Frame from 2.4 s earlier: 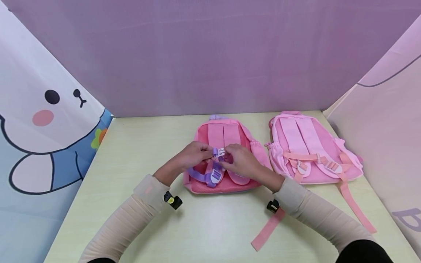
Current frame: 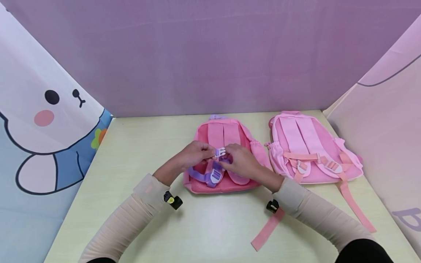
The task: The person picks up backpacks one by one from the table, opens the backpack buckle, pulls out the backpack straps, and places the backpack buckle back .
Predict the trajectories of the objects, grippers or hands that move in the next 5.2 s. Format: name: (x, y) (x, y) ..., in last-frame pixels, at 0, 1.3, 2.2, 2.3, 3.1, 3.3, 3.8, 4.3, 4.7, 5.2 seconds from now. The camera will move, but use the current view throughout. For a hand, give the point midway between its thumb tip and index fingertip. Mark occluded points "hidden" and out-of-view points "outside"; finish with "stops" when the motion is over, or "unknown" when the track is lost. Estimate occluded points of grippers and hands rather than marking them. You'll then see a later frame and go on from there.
left hand: (214, 155) (216, 155) (213, 163) (212, 163) (220, 173) (222, 172) (227, 173) (227, 175) (223, 170) (207, 152)
right hand: (220, 161) (222, 161) (228, 168) (229, 169) (232, 174) (232, 175) (232, 178) (231, 178) (230, 174) (236, 156)

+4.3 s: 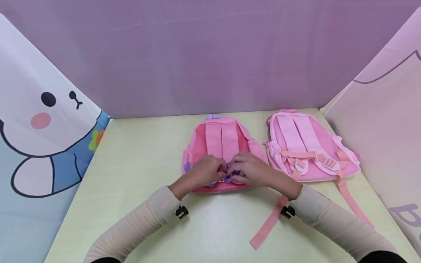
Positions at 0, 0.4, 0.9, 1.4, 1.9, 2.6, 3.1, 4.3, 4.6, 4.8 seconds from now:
pink backpack with purple straps: (223, 156) (223, 156) (223, 156) (223, 156) (223, 156) (223, 157) (215, 158) (188, 160) (180, 161) (173, 161)
left hand: (225, 174) (221, 169) (204, 151) (188, 144) (185, 150) (186, 152) (179, 153) (156, 154) (149, 156) (144, 156)
right hand: (229, 178) (228, 174) (234, 155) (244, 142) (253, 144) (250, 146) (243, 147) (217, 153) (209, 154) (204, 155)

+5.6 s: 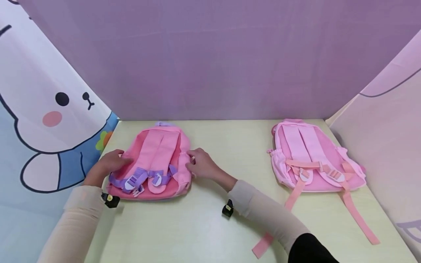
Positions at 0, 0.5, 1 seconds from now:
pink backpack with purple straps: (155, 164) (143, 164) (140, 164)
left hand: (126, 158) (114, 159) unknown
right hand: (185, 159) (174, 159) (170, 162)

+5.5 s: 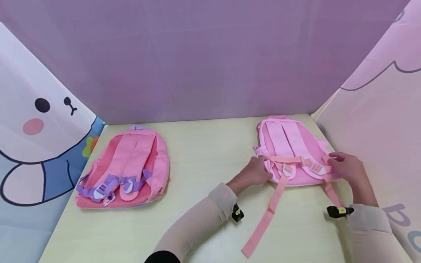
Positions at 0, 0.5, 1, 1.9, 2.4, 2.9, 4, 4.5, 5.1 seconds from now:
light pink backpack with peach straps: (293, 152) (286, 152) (277, 153) (262, 156) (248, 158) (240, 159) (228, 160) stops
left hand: (268, 167) (260, 166) (252, 167) (233, 171) (218, 174) (208, 175) (193, 169) (211, 164) (226, 168)
right hand: (330, 157) (321, 158) (312, 159) (293, 162) (280, 164) (271, 165) (260, 165) (244, 163) (231, 171)

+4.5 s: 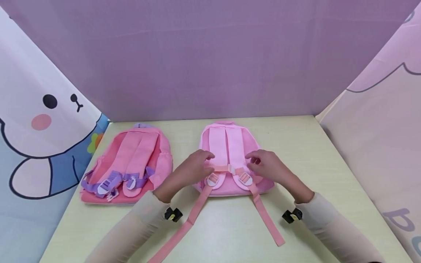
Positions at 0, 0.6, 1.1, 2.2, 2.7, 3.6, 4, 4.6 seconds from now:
left hand: (213, 163) (228, 168) (228, 168) (224, 167) (223, 170) stops
right hand: (246, 163) (233, 171) (232, 173) (234, 170) stops

